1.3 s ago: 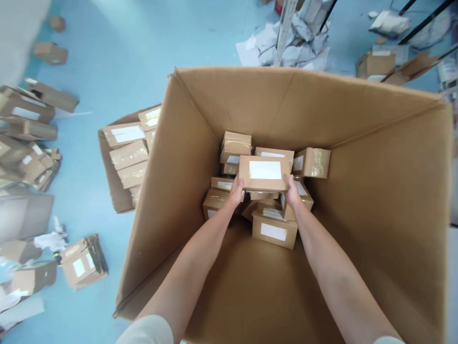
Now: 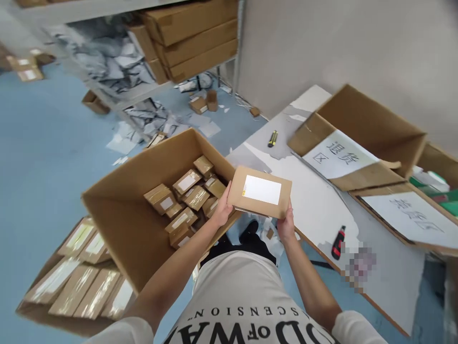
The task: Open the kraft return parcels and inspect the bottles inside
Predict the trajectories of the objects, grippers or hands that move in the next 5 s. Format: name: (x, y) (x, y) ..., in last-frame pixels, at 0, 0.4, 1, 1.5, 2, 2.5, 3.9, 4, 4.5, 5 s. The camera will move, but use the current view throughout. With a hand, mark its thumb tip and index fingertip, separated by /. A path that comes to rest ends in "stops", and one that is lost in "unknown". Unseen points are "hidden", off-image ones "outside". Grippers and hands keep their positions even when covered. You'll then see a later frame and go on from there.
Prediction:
kraft parcel with white labels: (260, 193) (319, 207) (317, 206) (319, 206) (319, 207) (314, 207) (307, 211) (309, 211) (316, 209) (319, 208)
left hand: (230, 207)/(232, 182) (301, 207)/(296, 188) (303, 211)/(301, 193) (302, 203)/(299, 198) (306, 193)/(298, 197) (294, 201)/(293, 195) unknown

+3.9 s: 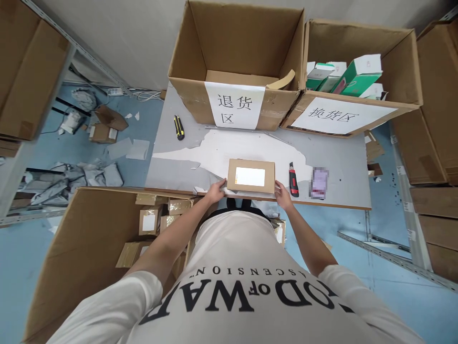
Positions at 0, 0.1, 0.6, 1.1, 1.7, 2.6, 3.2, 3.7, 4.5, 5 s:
red and black utility knife: (293, 180) (293, 180) (293, 180) (293, 180) (293, 180) (293, 180) (293, 180) (293, 180) (256, 156) (244, 168)
right hand: (272, 189)/(273, 181) (268, 195)/(271, 182) (270, 185)/(271, 180) (273, 171)/(273, 177) (267, 186)/(268, 176) (271, 177)/(269, 183) (267, 186)/(265, 183) (274, 174)/(273, 183) (264, 165)/(260, 152) (250, 171)/(237, 164)

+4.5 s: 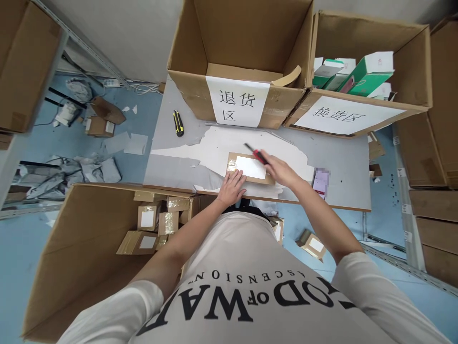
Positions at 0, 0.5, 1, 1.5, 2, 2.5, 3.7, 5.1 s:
red and black utility knife: (258, 156) (244, 168) (281, 171) (297, 178) (288, 185) (289, 190) hidden (270, 195)
left hand: (245, 191)/(246, 177) (246, 192)/(246, 176) (244, 189)/(247, 176) (246, 191)/(247, 176) (250, 187)/(250, 156) (252, 184)/(250, 156) (233, 159)/(233, 157) (255, 147)/(254, 143)
right hand: (267, 166)/(262, 152) (252, 171)/(239, 164) (288, 174)/(274, 170) (304, 185)/(297, 174) (288, 188)/(290, 177) (289, 194)/(288, 182) unknown

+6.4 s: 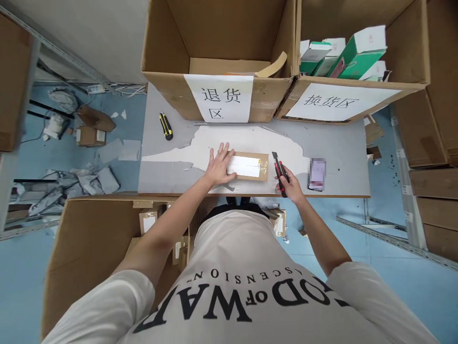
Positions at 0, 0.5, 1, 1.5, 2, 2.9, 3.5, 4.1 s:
red and black utility knife: (280, 174) (279, 180) (279, 190) (280, 173) (275, 173) (268, 183) stops
left hand: (237, 174)/(234, 150) (242, 183)/(240, 152) (243, 180)/(240, 151) (243, 181)/(240, 160) (245, 193)/(243, 172) (245, 197)/(243, 172) (225, 184)/(224, 155) (221, 176)/(223, 154)
right hand: (281, 175)/(282, 165) (278, 182)/(280, 170) (279, 197)/(276, 185) (280, 182)/(284, 173) (274, 168)/(280, 156) (246, 143)/(250, 142) (239, 167)/(234, 158) (233, 190)/(228, 180)

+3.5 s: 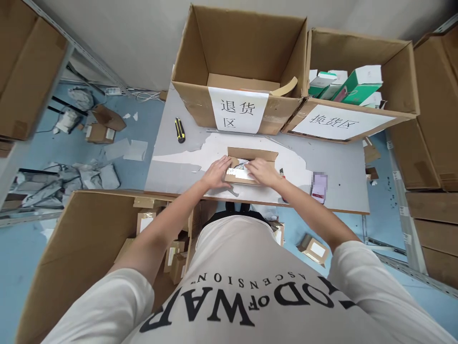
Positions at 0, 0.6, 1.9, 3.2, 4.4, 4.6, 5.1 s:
kraft parcel with white labels: (250, 168) (250, 174) (251, 174) (252, 175) (250, 170) (249, 158) (252, 150)
crumpled white packing paper: (242, 164) (242, 164) (242, 164) (304, 159) (293, 163) stops
green and white product box: hidden (257, 177) (257, 177) (257, 177) (247, 163) (266, 146) (260, 184)
left hand: (232, 188)/(234, 161) (228, 180)/(232, 160) (240, 194)/(227, 159) (239, 191)/(227, 162) (240, 187)/(231, 176) (240, 176)/(231, 167) (237, 165)/(235, 157)
right hand: (247, 173)/(243, 164) (240, 194)/(235, 185) (260, 187)/(277, 165) (301, 155)/(300, 156) (247, 170)/(242, 160) (267, 154)/(272, 140) (259, 191)/(266, 184)

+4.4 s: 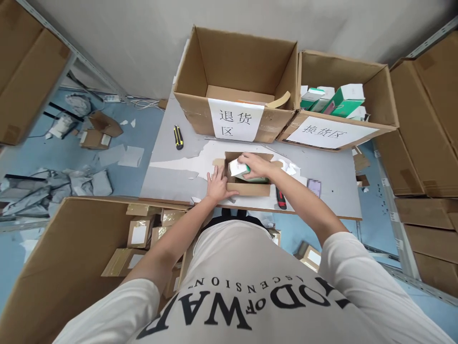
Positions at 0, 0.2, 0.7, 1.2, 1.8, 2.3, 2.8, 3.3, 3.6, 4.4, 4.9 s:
kraft parcel with white labels: (247, 176) (246, 164) (249, 157) (243, 155) stops
green and white product box: (245, 169) (263, 153) (258, 190) (251, 192) (250, 191) (249, 189) (246, 193) (249, 195) (255, 202) (279, 202) (279, 202)
pale green bottle: hidden hidden hidden hidden hidden hidden (247, 190) (251, 188) (268, 172) (269, 159) (278, 158)
left hand: (237, 193)/(229, 182) (237, 182)/(228, 173) (234, 171)/(233, 163) (252, 200)/(251, 181) (251, 200)/(248, 182) (252, 201)/(250, 183) (250, 198)/(248, 182) (254, 201)/(250, 180) (248, 198)/(240, 171) (262, 196)/(245, 177) (253, 177)/(269, 180)
right hand: (244, 176)/(239, 166) (263, 161)/(268, 148) (256, 197)/(262, 190) (251, 199)/(249, 188) (263, 195)/(257, 197) (257, 191)/(252, 182) (248, 196)/(251, 176) (259, 191)/(258, 175) (289, 166)/(284, 146) (313, 130)/(288, 117) (307, 132)/(295, 114)

